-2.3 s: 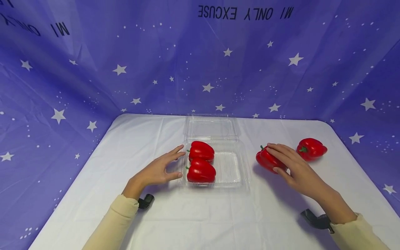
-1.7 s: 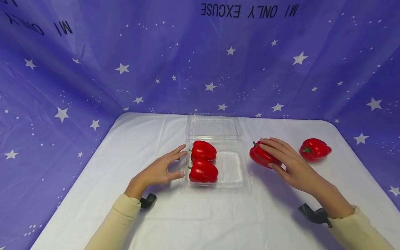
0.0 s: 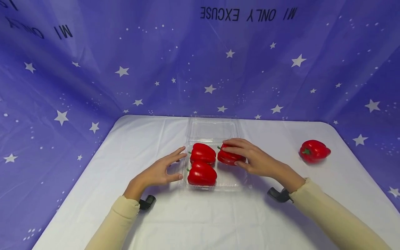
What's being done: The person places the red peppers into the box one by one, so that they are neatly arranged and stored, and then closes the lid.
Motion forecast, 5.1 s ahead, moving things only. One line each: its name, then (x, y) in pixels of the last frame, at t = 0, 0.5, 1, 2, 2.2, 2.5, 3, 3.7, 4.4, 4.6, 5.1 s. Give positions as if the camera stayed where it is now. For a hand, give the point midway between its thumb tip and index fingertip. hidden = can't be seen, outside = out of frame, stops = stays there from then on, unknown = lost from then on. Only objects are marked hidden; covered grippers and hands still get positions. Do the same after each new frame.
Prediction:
right hand: (228, 158) (226, 161) (225, 164) (226, 161) (232, 159) (240, 158) (258, 155) (308, 146) (319, 151) (317, 152) (314, 151)

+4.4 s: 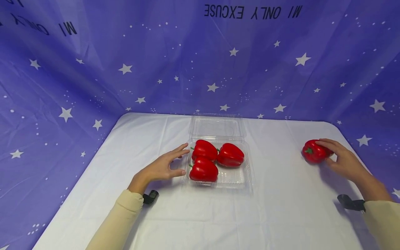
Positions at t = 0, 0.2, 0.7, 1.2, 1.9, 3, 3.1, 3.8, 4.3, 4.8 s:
red bell pepper: (316, 151) (315, 151) (316, 152) (315, 156) (314, 156) (303, 156) (301, 157) (269, 158) (239, 166) (234, 169)
right hand: (322, 151) (321, 152) (317, 151) (314, 152) (313, 152) (302, 154) (300, 154) (266, 159) (234, 169) (228, 173)

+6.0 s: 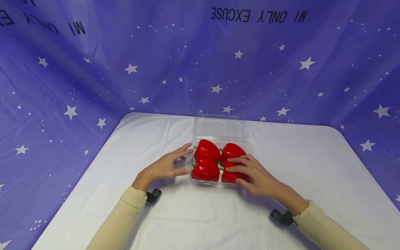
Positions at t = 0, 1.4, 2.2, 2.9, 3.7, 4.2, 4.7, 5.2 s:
clear plastic clamshell box lid: (221, 128) (221, 128) (221, 128) (221, 128) (221, 128) (221, 121) (221, 113) (221, 114)
right hand: (231, 178) (251, 150) (252, 133) (251, 126) (245, 126) (246, 117) (249, 108) (249, 110)

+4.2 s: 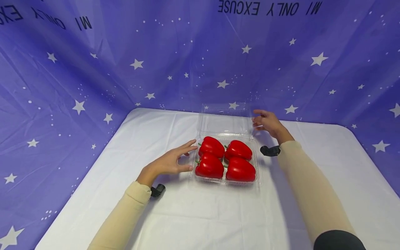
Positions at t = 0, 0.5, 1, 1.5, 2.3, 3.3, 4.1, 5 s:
clear plastic clamshell box lid: (226, 118) (227, 110) (227, 111) (226, 110) (227, 110) (227, 110) stops
left hand: (195, 158) (194, 158) (195, 158) (194, 158) (178, 126) (193, 109) (196, 104) (195, 102)
right hand: (253, 115) (256, 105) (255, 107) stops

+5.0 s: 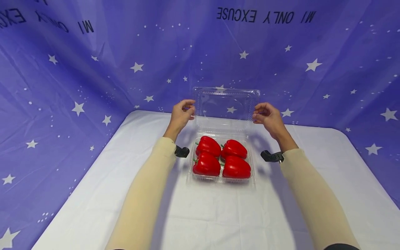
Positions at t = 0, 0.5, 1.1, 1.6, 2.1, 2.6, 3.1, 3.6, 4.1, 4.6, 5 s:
clear plastic clamshell box lid: (225, 110) (226, 109) (226, 112) (226, 117) (227, 117) (226, 119) (225, 123) (225, 130) (225, 135) (224, 140) (224, 143)
left hand: (194, 105) (195, 105) (191, 102) (192, 112) (190, 114) (191, 116) (190, 126) (190, 131) (191, 139) (190, 142) (191, 148)
right hand: (253, 112) (255, 113) (260, 109) (260, 113) (260, 117) (260, 121) (259, 129) (259, 139) (257, 145) (256, 150) (255, 155)

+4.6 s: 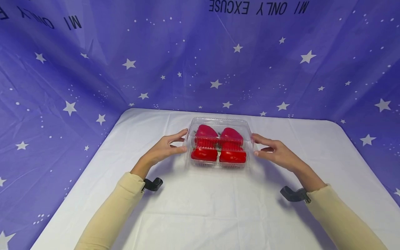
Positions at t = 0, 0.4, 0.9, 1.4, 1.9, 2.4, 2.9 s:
left hand: (186, 139) (187, 145) (187, 151) (187, 150) stops
right hand: (252, 145) (251, 150) (250, 155) stops

